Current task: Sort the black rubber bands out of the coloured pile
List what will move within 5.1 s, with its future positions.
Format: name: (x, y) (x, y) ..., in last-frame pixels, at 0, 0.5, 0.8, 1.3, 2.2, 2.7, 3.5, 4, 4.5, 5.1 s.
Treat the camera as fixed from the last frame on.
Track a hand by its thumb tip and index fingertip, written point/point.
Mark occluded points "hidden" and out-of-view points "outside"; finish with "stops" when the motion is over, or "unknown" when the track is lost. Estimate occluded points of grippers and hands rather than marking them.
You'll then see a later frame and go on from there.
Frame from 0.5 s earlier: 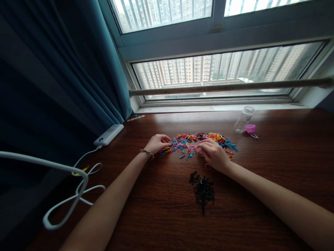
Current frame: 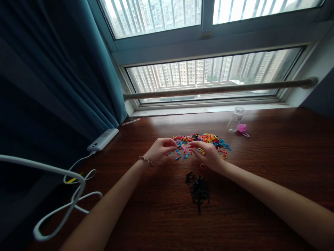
black rubber band: (187, 149) (190, 163) (190, 178) hidden hidden hidden hidden hidden hidden hidden
black rubber band: hidden hidden hidden (165, 150) (162, 144) (186, 174) hidden hidden hidden hidden
left hand: (178, 148)/(177, 148) (170, 148)/(168, 148) (165, 154)/(164, 153) (165, 150)/(163, 150) (163, 145)/(161, 148) (188, 171)/(187, 168) (172, 148)/(174, 139) (174, 150)/(172, 140) (188, 162)/(182, 146) (191, 169)/(187, 149)
right hand: (193, 150)/(189, 146) (191, 167)/(193, 166) (197, 182)/(194, 182) (195, 179)/(192, 178) (196, 172)/(193, 173) (198, 156)/(200, 160) (199, 149)/(200, 153) stops

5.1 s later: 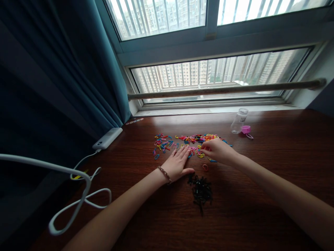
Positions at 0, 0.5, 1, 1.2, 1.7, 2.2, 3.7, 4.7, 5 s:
left hand: (193, 169)/(190, 149) (191, 163)/(185, 146) (193, 163)/(183, 148) (185, 156)/(175, 145) (181, 148)/(179, 139) (180, 146)/(179, 137) (185, 148)/(186, 148) (188, 137)/(193, 132) (189, 140)/(192, 137)
right hand: (201, 150)/(202, 153) (202, 150)/(202, 154) (202, 151)/(203, 154) (201, 151)/(202, 154) (199, 149)/(199, 152) (193, 143)/(186, 138) (196, 134)/(195, 134) (201, 137)/(195, 136) (201, 137)/(197, 136)

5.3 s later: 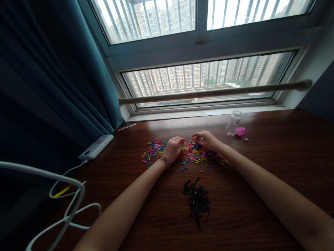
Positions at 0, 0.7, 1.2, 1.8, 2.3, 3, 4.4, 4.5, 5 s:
black rubber band: (194, 137) (197, 135) (206, 157) (196, 186) hidden hidden hidden hidden hidden
left hand: (183, 144)/(186, 142) (198, 160)/(198, 159) (185, 152)/(186, 153) (170, 145)/(171, 137) (182, 149)/(183, 141) (188, 154)/(185, 143) (181, 152)/(188, 145) (181, 153)/(191, 150) (183, 150)/(189, 145)
right hand: (197, 141)/(192, 137) (199, 138)/(196, 133) (211, 162)/(202, 158) (206, 187)/(191, 186) (198, 170)/(186, 166) (202, 128)/(202, 128) (197, 141)/(191, 141) (197, 142)/(192, 142) (195, 142)/(190, 139)

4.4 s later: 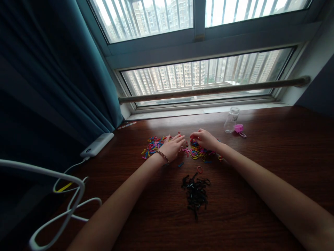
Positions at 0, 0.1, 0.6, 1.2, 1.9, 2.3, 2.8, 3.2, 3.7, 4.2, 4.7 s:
left hand: (179, 148)/(186, 142) (179, 150)/(189, 146) (181, 146)/(188, 142) (187, 144)/(189, 138) (181, 140)/(181, 139) (194, 176)/(199, 173) (185, 151)/(186, 153) (179, 142)/(181, 139) (172, 141)/(178, 136) (182, 148)/(187, 146) (177, 144)/(179, 144)
right hand: (195, 138)/(190, 138) (195, 138)/(191, 139) (193, 139)/(189, 136) (194, 135)/(193, 131) (202, 163)/(192, 162) (195, 133)/(194, 134) (195, 131)/(195, 132) (194, 150)/(193, 152) (193, 138)/(188, 140) (195, 135)/(190, 137) (194, 139)/(189, 141)

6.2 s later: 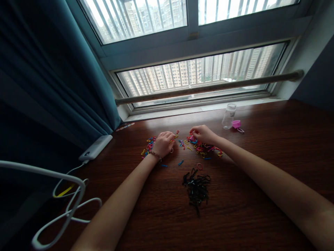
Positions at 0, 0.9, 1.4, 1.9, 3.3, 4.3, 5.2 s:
black rubber band: hidden hidden hidden hidden (189, 149) (197, 177) hidden
left hand: (174, 141)/(177, 138) (182, 149)/(191, 144) (182, 149)/(188, 147) (182, 146)/(186, 144) (189, 149)/(186, 150) (198, 179)/(199, 178) (186, 148)/(190, 148)
right hand: (194, 134)/(189, 135) (199, 136)/(194, 134) (198, 140)/(191, 135) (195, 134)/(193, 133) (193, 134)/(191, 132) (192, 137)/(192, 140) (197, 139)/(193, 140)

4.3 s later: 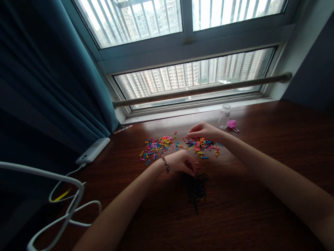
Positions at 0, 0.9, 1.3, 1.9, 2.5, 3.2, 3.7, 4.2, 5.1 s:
black rubber band: hidden hidden hidden hidden (191, 150) (183, 142) (190, 152) hidden hidden
left hand: (196, 177)/(197, 177) (184, 148)/(188, 148) (183, 144)/(183, 143) (195, 165)/(195, 164) (193, 154)/(192, 154) (180, 143)/(182, 144) (192, 154)/(191, 152) (189, 151)/(190, 151) (181, 147)/(185, 139)

